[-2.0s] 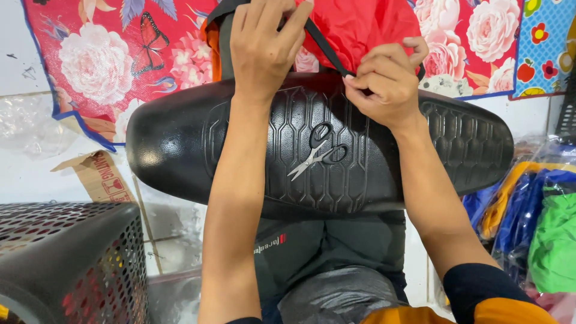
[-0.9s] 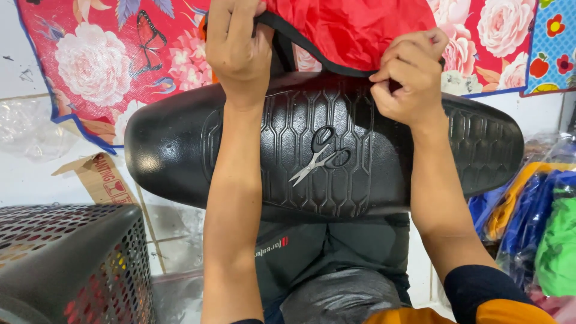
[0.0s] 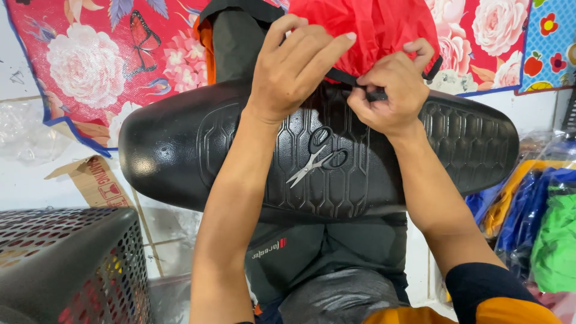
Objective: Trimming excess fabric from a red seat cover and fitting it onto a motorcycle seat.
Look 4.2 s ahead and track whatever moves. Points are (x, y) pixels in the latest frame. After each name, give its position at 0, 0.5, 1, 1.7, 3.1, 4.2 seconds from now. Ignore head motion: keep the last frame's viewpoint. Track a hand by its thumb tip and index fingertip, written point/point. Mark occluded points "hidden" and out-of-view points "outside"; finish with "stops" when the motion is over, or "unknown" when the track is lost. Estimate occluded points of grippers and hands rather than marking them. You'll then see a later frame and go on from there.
red seat cover with black trim: (367, 31) (367, 34) (365, 34) (345, 35) (302, 25) (341, 30)
left hand: (326, 40)/(348, 39) (304, 44)/(316, 59) (322, 37)/(332, 54) (220, 14)/(254, 2) (340, 60)/(358, 54) (289, 16)/(313, 8)
right hand: (362, 78)/(364, 86) (373, 83)/(370, 85) (376, 79)/(372, 81) (404, 83)/(412, 72) (359, 77)/(366, 78) (431, 73)/(437, 80)

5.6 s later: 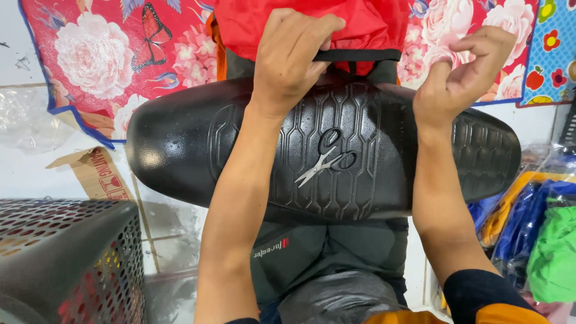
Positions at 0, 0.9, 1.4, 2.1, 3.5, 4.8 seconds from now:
red seat cover with black trim: (317, 22) (333, 24) (340, 24) (337, 26) (322, 27) (324, 29)
left hand: (314, 24)/(338, 26) (374, 80)/(378, 59) (369, 87)/(385, 56) (367, 78)/(370, 68) (347, 54)/(341, 68) (347, 73)/(349, 68)
right hand: (450, 63)/(455, 55) (385, 68)/(388, 70) (388, 69)/(390, 71) (374, 71)/(376, 72) (366, 66)/(366, 72) (369, 70)/(370, 74)

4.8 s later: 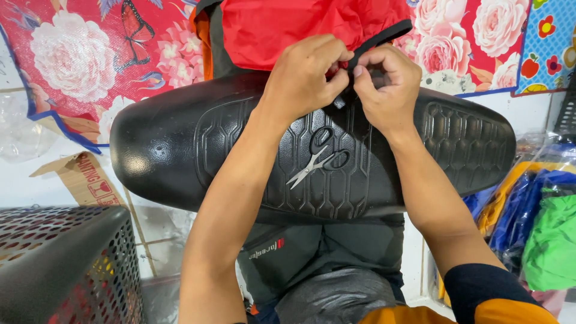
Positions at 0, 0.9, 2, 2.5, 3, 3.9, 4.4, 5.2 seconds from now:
left hand: (337, 69)/(338, 65) (339, 69)/(346, 57) (336, 63)/(345, 58) (336, 64)/(347, 54) (337, 65)/(346, 52) (322, 66)/(325, 68) (321, 74)/(325, 76) (332, 63)/(324, 62)
right hand: (360, 66)/(361, 70) (362, 64)/(360, 69) (362, 62)/(361, 68) (358, 61)/(358, 66) (362, 60)/(358, 64) (355, 59)/(355, 63) (356, 70)/(356, 72) (353, 61)/(353, 49)

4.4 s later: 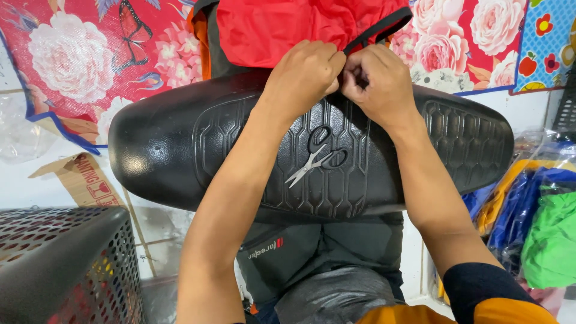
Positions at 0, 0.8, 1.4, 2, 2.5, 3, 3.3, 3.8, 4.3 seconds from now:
black-handled scissors: (314, 159) (314, 159) (314, 159) (314, 159) (314, 159) (314, 159) (314, 159) (316, 159) (327, 153)
left hand: (318, 73)/(322, 75) (329, 62)/(321, 62) (323, 58)/(324, 55) (321, 60)/(328, 58) (320, 72)/(322, 72) (322, 72)/(324, 69) (326, 58)/(336, 44) (340, 33)/(327, 27) (337, 32)/(329, 18)
right hand: (353, 70)/(353, 71) (350, 60)/(349, 48) (360, 58)/(354, 46) (358, 56)/(358, 49) (355, 63)/(352, 72) (356, 69)/(354, 67) (365, 61)/(367, 65) (333, 162)/(328, 147) (349, 159)/(346, 137)

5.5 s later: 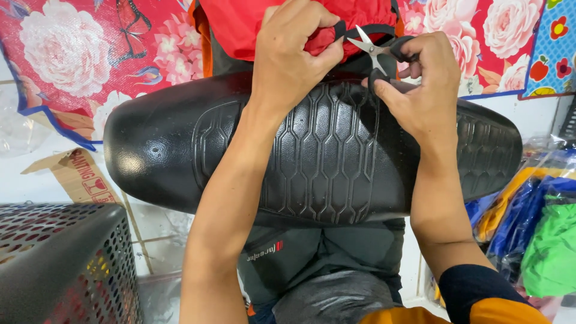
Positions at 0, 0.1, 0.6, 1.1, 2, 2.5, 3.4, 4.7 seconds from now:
left hand: (333, 36)/(331, 35) (332, 38)/(331, 33) (335, 40)/(330, 37) (335, 42)/(327, 40) (335, 45)/(327, 42) (334, 45)/(327, 42) (333, 47)/(325, 44) (326, 50)/(319, 47)
right hand: (372, 78)/(402, 58) (372, 78)/(402, 60) (379, 77)/(401, 59) (379, 73)/(400, 54) (385, 75)/(401, 55) (387, 73)/(401, 56) (389, 67)/(404, 50) (392, 66)/(405, 53)

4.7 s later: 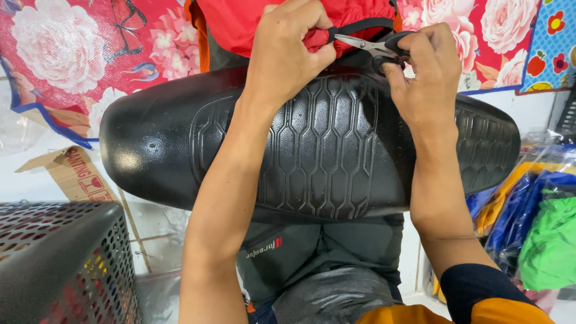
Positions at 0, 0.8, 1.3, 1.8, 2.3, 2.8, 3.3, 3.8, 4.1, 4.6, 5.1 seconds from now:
red seat cover with black trim: (297, 18) (303, 10) (303, 1) outside outside outside outside outside outside outside outside
black-handled scissors: (375, 49) (328, 145) (316, 150) stops
left hand: (325, 45)/(318, 42) (339, 29)/(336, 20) (343, 32)/outside (345, 27)/outside (344, 35)/(358, 4) (345, 40)/(370, 29) (347, 35)/(371, 23) (358, 28)/(375, 21) (358, 30)/(379, 17) (353, 24)/(370, 7) (345, 8)/outside
right hand: (391, 61)/(404, 48) (342, 153)/(342, 134) (442, 198)/(452, 204) (485, 248)/(486, 266) (401, 41)/(394, 29) (396, 35)/(395, 22) (397, 41)/(394, 27) (403, 40)/(403, 16) (401, 38)/(405, 11) (383, 43)/(385, 34) (495, 258)/(425, 220)

